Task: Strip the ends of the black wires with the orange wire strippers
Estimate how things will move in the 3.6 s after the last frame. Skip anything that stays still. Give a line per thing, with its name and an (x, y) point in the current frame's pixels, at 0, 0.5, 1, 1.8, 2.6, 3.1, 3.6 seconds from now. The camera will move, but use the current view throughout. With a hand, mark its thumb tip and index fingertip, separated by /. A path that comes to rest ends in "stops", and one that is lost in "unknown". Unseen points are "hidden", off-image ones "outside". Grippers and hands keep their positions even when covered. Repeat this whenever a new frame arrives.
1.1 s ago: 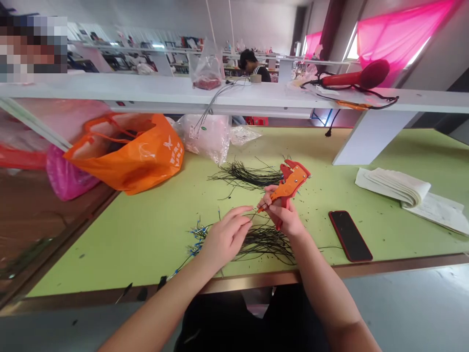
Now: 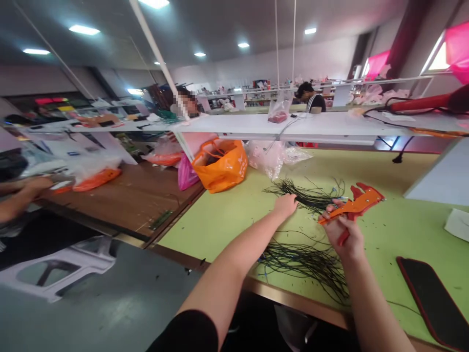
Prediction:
orange wire strippers: (355, 206) (341, 203) (337, 204) (327, 211) (327, 215) (325, 210) (329, 210)
thin black wire: hidden (302, 179) (306, 190) (267, 213) (292, 207) (307, 220) (308, 218)
left hand: (297, 203)/(295, 199) (297, 181)/(296, 183) (300, 191)/(301, 192) (250, 207)/(253, 208) (290, 206)/(291, 207) (305, 222)/(305, 220) (304, 222)/(309, 218)
right hand: (338, 216)/(339, 203) (327, 215)/(327, 206) (325, 216)/(323, 206) (318, 223)/(316, 214) (318, 232)/(309, 214) (309, 222)/(310, 214) (312, 217)/(316, 213)

